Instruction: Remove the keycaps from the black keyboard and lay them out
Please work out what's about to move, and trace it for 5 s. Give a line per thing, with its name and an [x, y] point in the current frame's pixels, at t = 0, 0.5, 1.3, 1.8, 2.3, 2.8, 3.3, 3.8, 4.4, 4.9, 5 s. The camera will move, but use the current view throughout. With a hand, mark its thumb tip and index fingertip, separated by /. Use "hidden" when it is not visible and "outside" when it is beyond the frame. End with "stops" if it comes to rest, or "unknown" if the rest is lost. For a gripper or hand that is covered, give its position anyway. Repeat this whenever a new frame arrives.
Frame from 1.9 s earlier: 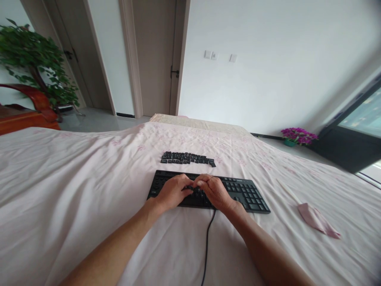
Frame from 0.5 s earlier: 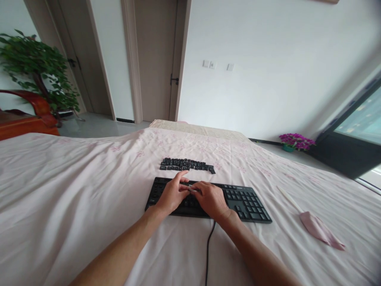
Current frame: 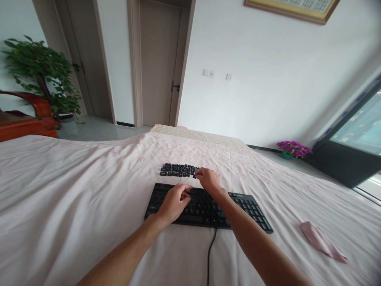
wire keycap puller: hidden hidden [205, 194] [202, 202] [203, 205] [204, 203] [206, 202] [208, 197] [203, 195] hidden hidden
black keycap: hidden hidden hidden hidden hidden hidden hidden [195, 202] [198, 192] [198, 179] [197, 178]
left hand: [188, 198]/[193, 188] [188, 198]/[194, 190] [188, 199]/[195, 192] [188, 203]/[196, 196] [194, 206]/[200, 203] [205, 205]/[199, 207] [202, 204]/[205, 196] [198, 208]/[202, 207] [197, 196]/[197, 196] [193, 193]/[195, 191] [193, 192]/[195, 190]
right hand: [198, 176]/[197, 175] [195, 174]/[194, 174] [204, 184]/[202, 188] [201, 197]/[202, 201] [202, 200]/[202, 203] [200, 199]/[199, 206] [212, 194]/[207, 202] [213, 195]/[204, 193] [200, 197]/[200, 197] [201, 178]/[201, 179] [200, 178]/[200, 178]

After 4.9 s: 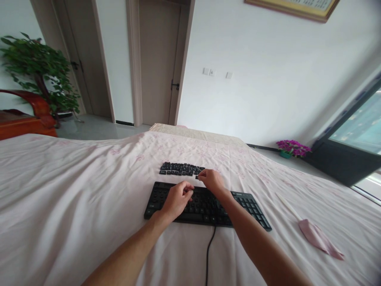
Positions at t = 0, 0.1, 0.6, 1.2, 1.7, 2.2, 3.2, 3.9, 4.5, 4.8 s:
wire keycap puller: hidden hidden hidden [213, 188] [204, 199] [203, 203] hidden [209, 194] [211, 178] [212, 178]
black keycap: hidden hidden hidden hidden hidden hidden hidden [204, 192] [206, 181] [201, 176]
left hand: [192, 191]/[194, 189] [192, 191]/[194, 189] [192, 191]/[194, 189] [194, 197]/[197, 195] [196, 197]/[201, 196] [198, 204]/[203, 203] [210, 204]/[207, 206] [200, 201]/[202, 188] [199, 196]/[198, 184] [197, 196]/[199, 187]
right hand: [201, 177]/[200, 177] [200, 176]/[199, 177] [198, 175]/[198, 176] [213, 175]/[206, 178] [206, 195]/[204, 196] [206, 199]/[203, 201] [213, 199]/[208, 205] [214, 194]/[206, 189] [209, 181]/[208, 182] [205, 175]/[203, 176]

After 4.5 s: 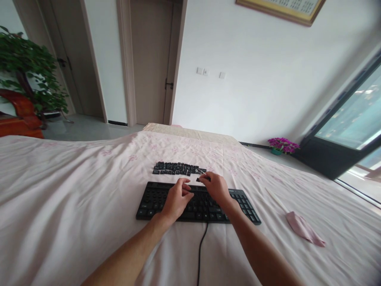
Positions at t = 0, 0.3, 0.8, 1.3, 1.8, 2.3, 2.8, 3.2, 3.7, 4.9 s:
wire keycap puller: [203, 176] [204, 176] [206, 176] [207, 175] [205, 199] [201, 202] [205, 202] [209, 202] [203, 189] hidden
black keycap: [198, 180] [194, 174] stops
black keycap: hidden hidden hidden hidden hidden hidden hidden hidden [198, 189] [197, 174]
left hand: [192, 194]/[190, 182] [189, 195]/[192, 185] [189, 195]/[192, 186] [190, 196]/[194, 189] [192, 200]/[198, 194] [194, 202]/[200, 198] [204, 203]/[202, 203] [205, 202]/[205, 204] [197, 198]/[198, 185] [194, 194]/[197, 183]
right hand: [201, 179]/[200, 180] [198, 173]/[196, 175] [196, 173]/[195, 174] [206, 168]/[199, 175] [207, 190]/[199, 192] [207, 195]/[199, 198] [207, 194]/[201, 200] [214, 191]/[207, 201] [205, 190]/[200, 188] [200, 173]/[200, 175]

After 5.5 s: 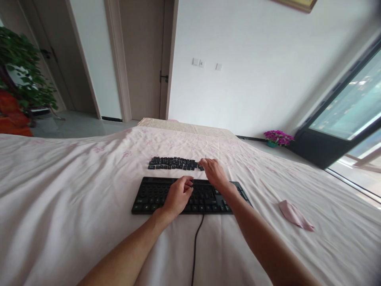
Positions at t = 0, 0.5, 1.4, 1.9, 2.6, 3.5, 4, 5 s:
wire keycap puller: hidden [207, 190] [206, 194] [209, 195] [208, 188] hidden hidden [212, 176]
black keycap: hidden hidden hidden hidden [203, 187] [202, 171] [197, 168] [197, 170]
left hand: [190, 189]/[194, 179] [192, 192]/[198, 186] [204, 198]/[206, 195] [208, 196]/[207, 199] [199, 194]/[204, 186] [195, 187]/[196, 174] [195, 188]/[199, 178] [196, 190]/[201, 184]
right hand: [202, 164]/[199, 166] [207, 184]/[206, 186] [208, 186]/[206, 193] [213, 189]/[208, 193] [214, 186]/[206, 186] [205, 171]/[205, 173] [200, 167]/[200, 169] [212, 167]/[206, 171]

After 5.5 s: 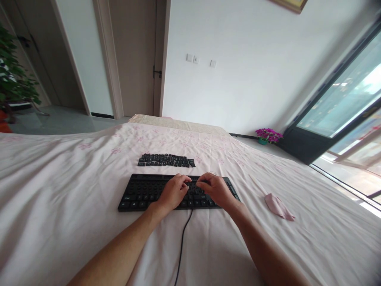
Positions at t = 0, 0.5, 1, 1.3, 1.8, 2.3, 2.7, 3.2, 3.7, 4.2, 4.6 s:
black keycap: hidden hidden hidden [195, 185] [192, 181] [193, 165] stops
left hand: [186, 187]/[192, 182] [195, 193]/[199, 188] [202, 190]/[203, 191] [194, 189]/[199, 182] [191, 186]/[192, 172] [187, 184]/[193, 178] [187, 184]/[194, 178] [188, 185]/[195, 180] stops
right hand: [198, 183]/[198, 184] [199, 183]/[199, 186] [204, 183]/[202, 188] [204, 181]/[199, 184] [196, 183]/[195, 184] [195, 163]/[194, 163] [194, 164]/[192, 164] [193, 164]/[192, 163] [197, 162]/[198, 165] [196, 165]/[198, 167] [197, 165]/[200, 167]

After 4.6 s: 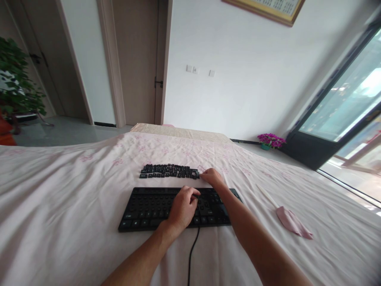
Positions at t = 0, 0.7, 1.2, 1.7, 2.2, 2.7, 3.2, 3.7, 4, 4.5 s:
left hand: [193, 200]/[201, 196] [193, 200]/[201, 197] [193, 201]/[201, 197] [192, 201]/[201, 198] [193, 201]/[201, 198] [193, 202]/[201, 198] [196, 194]/[202, 190] [130, 194]/[134, 184] [126, 207]/[130, 194] [126, 205]/[129, 199]
right hand: [201, 175]/[204, 178] [201, 178]/[195, 172] [200, 178]/[197, 174] [200, 178]/[197, 174] [199, 178]/[196, 174] [197, 177]/[195, 175] [228, 184]/[225, 182] [250, 209]/[248, 205] [249, 209]/[245, 209] [249, 208]/[245, 210]

